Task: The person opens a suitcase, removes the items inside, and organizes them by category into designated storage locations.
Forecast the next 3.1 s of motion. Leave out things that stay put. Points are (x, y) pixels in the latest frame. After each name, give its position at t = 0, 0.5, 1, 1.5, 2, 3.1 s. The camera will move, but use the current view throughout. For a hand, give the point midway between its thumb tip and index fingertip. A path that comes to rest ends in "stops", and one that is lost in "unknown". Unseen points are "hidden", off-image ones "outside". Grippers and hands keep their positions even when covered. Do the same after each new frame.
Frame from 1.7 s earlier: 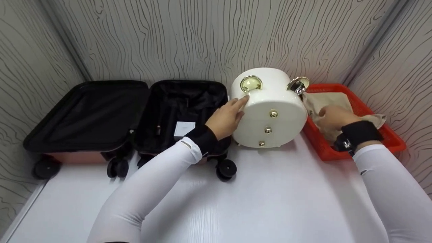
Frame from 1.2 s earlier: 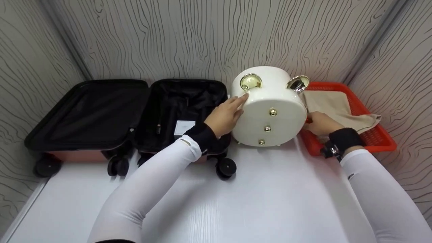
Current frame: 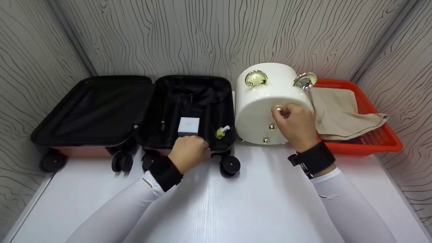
small green bottle with white cap: (221, 132) (221, 132) (221, 132) (221, 132) (221, 133) (244, 104)
left hand: (211, 156) (211, 157) (211, 157) (225, 132) (229, 136) (243, 108)
right hand: (283, 120) (287, 134) (290, 145) stops

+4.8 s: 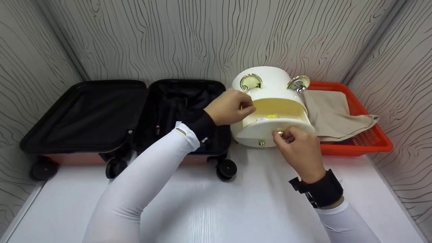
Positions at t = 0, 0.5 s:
left hand: (256, 117) (213, 117)
right hand: (284, 143) (280, 128)

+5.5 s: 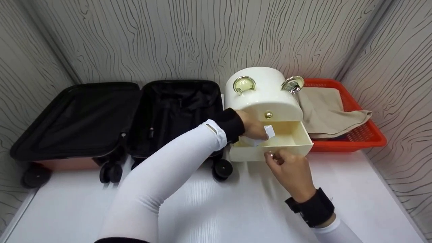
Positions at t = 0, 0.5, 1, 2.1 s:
left hand: (264, 146) (255, 146) (257, 147) (219, 127)
right hand: (275, 165) (275, 164) (275, 163) (269, 142)

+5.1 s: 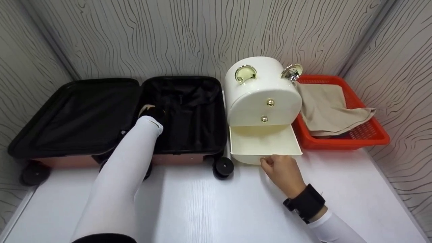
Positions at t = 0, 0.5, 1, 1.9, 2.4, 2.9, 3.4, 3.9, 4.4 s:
right hand: (268, 167) (268, 167) (268, 167) (269, 168) (272, 170) (270, 169) (269, 168) (269, 158) (265, 148)

